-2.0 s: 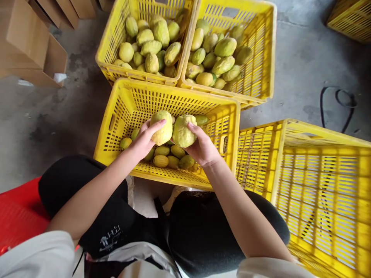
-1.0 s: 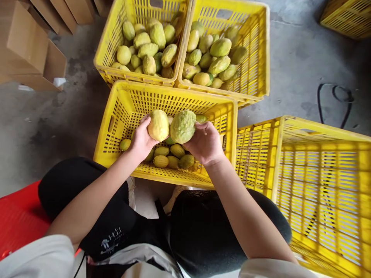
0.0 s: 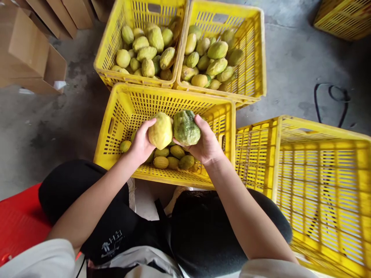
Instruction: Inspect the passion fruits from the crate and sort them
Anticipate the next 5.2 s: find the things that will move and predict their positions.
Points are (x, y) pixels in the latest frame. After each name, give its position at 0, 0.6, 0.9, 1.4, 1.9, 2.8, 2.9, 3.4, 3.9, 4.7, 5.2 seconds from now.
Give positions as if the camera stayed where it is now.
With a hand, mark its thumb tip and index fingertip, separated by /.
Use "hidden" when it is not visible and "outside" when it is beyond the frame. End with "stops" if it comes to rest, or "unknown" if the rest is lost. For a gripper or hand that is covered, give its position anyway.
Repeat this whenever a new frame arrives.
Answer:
bumpy green passion fruit: (186, 128) (186, 125) (187, 127) (181, 127) (182, 126) (183, 125) (179, 128) (180, 130) (179, 133) (181, 132) (183, 126)
left hand: (157, 118)/(163, 113) (163, 116)/(161, 105) (158, 119)/(164, 112) (156, 119)/(155, 111) (163, 122)/(157, 104) (163, 120)/(157, 109) (166, 122)/(160, 111) (157, 119)/(155, 116) (163, 119)/(159, 116) (159, 116)/(161, 114) (160, 118)/(160, 116)
right hand: (192, 115)/(183, 117) (195, 117)/(181, 111) (190, 118)/(180, 116) (188, 119)/(178, 118) (190, 120)/(178, 113) (189, 122)/(182, 113) (183, 126)/(181, 114) (185, 125)/(180, 118) (179, 121)/(175, 122) (180, 123)/(176, 121) (187, 118)/(180, 116)

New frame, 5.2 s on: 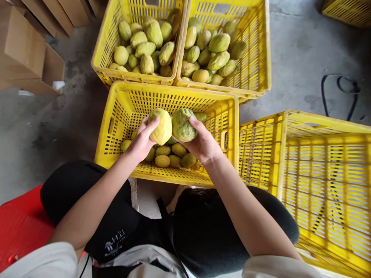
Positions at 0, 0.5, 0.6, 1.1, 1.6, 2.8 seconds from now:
bumpy green passion fruit: (184, 125) (183, 127) (182, 127) (182, 130) (179, 129) (179, 131)
left hand: (160, 117)/(160, 115) (150, 117)/(157, 112) (153, 117)/(157, 110) (163, 119)/(160, 111) (153, 118)/(153, 113) (163, 120)/(158, 121)
right hand: (188, 117)/(181, 114) (193, 118)/(182, 116) (192, 120)/(183, 115) (181, 121)/(177, 117) (181, 122)/(180, 119) (177, 124)/(180, 119)

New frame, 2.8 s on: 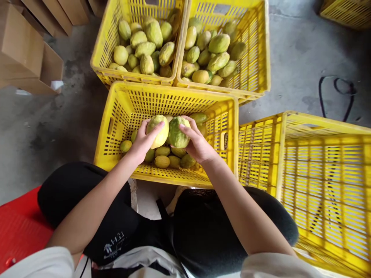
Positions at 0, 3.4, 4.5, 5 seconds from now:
large yellow passion fruit: (158, 130) (125, 8) stops
left hand: (163, 121)/(158, 122) (160, 112)/(159, 109) (160, 140)/(163, 127) (149, 142)/(153, 138)
right hand: (178, 125)/(180, 119) (168, 165)/(167, 165) (185, 145)/(181, 143) (171, 143)/(167, 143)

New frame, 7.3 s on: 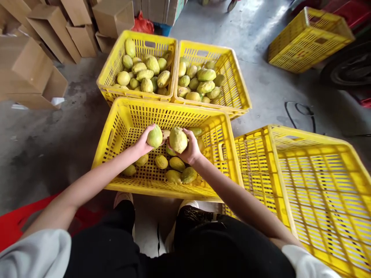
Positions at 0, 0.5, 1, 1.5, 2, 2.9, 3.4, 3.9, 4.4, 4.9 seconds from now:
small light green passion fruit: (154, 137) (156, 139) (155, 143) (157, 144) (154, 143) (156, 145) (157, 145) (156, 146) stops
wrinkled yellow-green passion fruit: (178, 140) (179, 142) (176, 145) (177, 144) (177, 146) stops
left hand: (155, 122)/(159, 127) (155, 127)/(159, 132) (152, 133)/(157, 132) (161, 133)/(160, 136) (151, 133)/(156, 135) (155, 135)/(158, 135) (159, 135)/(158, 137) (160, 137)/(160, 139) (156, 138)/(158, 138) (162, 139)/(160, 140)
right hand: (182, 128)/(169, 132) (182, 129)/(175, 134) (177, 135)/(173, 135) (179, 133)/(174, 136) (180, 134)/(174, 137) (178, 134)/(173, 136) (178, 136)/(172, 134) (178, 133)/(173, 135) (175, 136)/(171, 135) (179, 136)/(175, 137)

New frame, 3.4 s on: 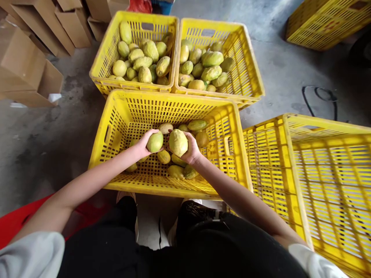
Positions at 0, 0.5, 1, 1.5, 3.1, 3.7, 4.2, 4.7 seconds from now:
small light green passion fruit: (155, 141) (154, 142) (154, 143) (156, 144) (154, 148) (153, 149) (153, 141) (154, 143)
left hand: (158, 130)/(158, 132) (159, 132)/(160, 134) (155, 133)/(158, 133) (162, 134)/(160, 136) (161, 137)/(160, 138) (160, 138)/(161, 142) (152, 132)/(155, 132) (156, 131)/(157, 134)

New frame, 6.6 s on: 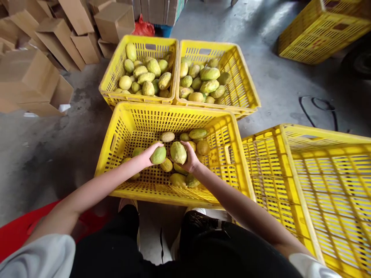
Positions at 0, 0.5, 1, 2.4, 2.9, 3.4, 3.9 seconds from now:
small light green passion fruit: (158, 155) (156, 155) (158, 152) (155, 141) (153, 140) (155, 137) (158, 134)
wrinkled yellow-green passion fruit: (179, 153) (174, 154) (173, 156) (175, 145) (175, 138) (170, 141) (176, 137)
left hand: (164, 145)/(162, 148) (161, 144)/(160, 146) (162, 140)/(161, 143) (159, 128)/(156, 132) (158, 129)/(153, 133) unknown
right hand: (179, 142)/(175, 144) (173, 143)/(172, 145) (169, 143)/(167, 147) (168, 136)/(167, 136) (176, 127)/(174, 130) (171, 132)/(168, 133) (175, 128)/(173, 130)

